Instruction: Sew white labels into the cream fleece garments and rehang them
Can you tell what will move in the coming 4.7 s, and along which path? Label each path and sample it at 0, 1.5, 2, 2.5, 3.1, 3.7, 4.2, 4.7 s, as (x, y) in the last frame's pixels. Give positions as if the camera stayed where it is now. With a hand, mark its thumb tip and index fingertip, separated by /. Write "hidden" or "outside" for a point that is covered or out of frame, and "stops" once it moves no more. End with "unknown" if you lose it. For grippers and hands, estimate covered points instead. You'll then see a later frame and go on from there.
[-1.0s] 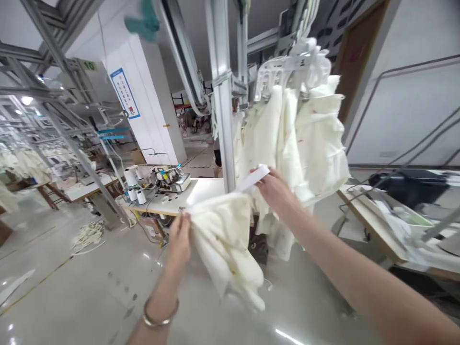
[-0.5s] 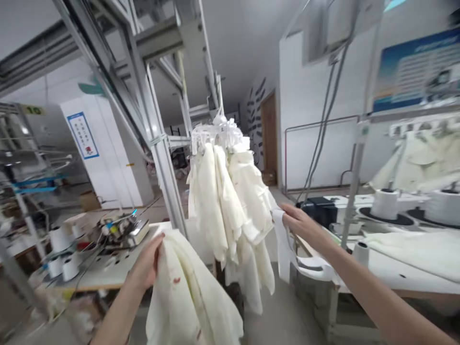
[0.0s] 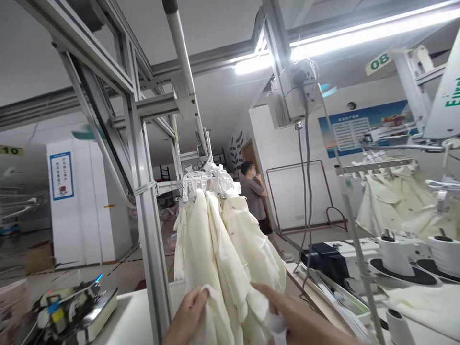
cream fleece garment: (210, 324) (191, 234) (206, 255) (212, 242) (220, 224) (209, 218) stops
white label strip: (277, 328) (224, 194) (226, 201) (234, 206) (245, 194) (217, 189) (192, 169) (199, 166)
left hand: (212, 286)/(212, 303) (185, 188)/(183, 191) (185, 218)/(188, 218) unknown
right hand: outside/(253, 288) (199, 171)/(199, 170) (200, 176)/(200, 174) (203, 174)/(203, 171) (225, 167)/(219, 168) (209, 166)/(206, 167) (202, 167)/(196, 165) (199, 174)/(200, 173)

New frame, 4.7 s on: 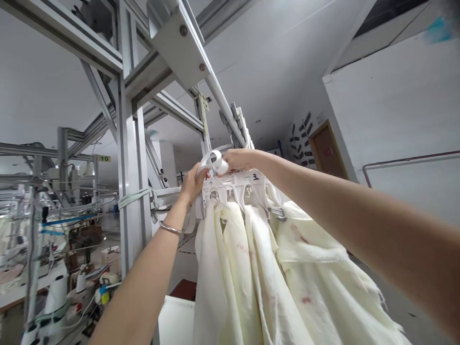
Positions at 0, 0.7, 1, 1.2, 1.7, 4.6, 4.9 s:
cream fleece garment: (214, 273) (214, 273) (214, 273) (214, 273) (214, 273) (210, 307) (214, 309)
white label strip: (213, 163) (209, 174) (217, 171) (219, 171) (254, 167) stops
left hand: (208, 167)/(210, 172) (213, 175)/(210, 180) unknown
right hand: (218, 175)/(220, 174) (218, 177)/(218, 175) (220, 172)/(223, 174) (227, 168)/(225, 171) (269, 240)/(254, 246) (208, 195)/(206, 197) (209, 194)/(208, 198)

